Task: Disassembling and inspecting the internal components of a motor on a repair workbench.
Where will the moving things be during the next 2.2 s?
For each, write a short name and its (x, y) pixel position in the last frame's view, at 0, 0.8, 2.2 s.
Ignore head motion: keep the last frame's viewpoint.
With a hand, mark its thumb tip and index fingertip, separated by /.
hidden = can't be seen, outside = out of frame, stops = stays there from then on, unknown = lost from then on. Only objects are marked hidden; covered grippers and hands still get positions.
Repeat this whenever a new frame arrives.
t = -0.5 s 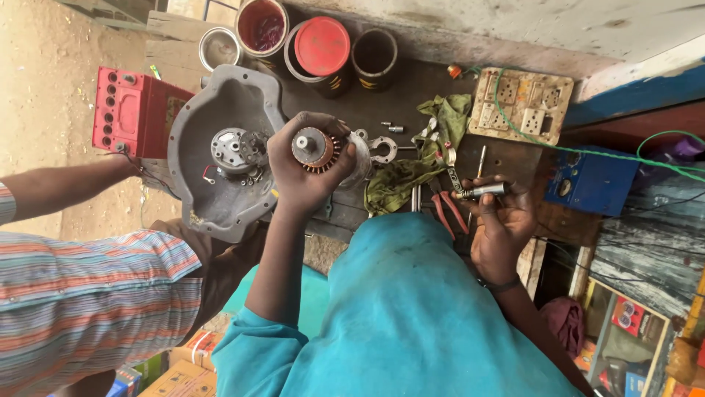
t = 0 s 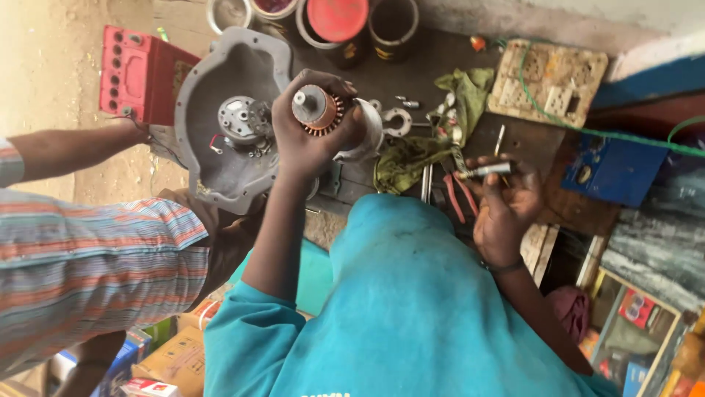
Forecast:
metal plunger with spring and fork lever: (483, 170) (473, 170) (388, 15)
left hand: (355, 113)/(342, 95) (343, 129)/(333, 108) (352, 112)/(343, 87)
right hand: (489, 173)/(503, 158) (481, 173)/(490, 162) (390, 27)/(388, 2)

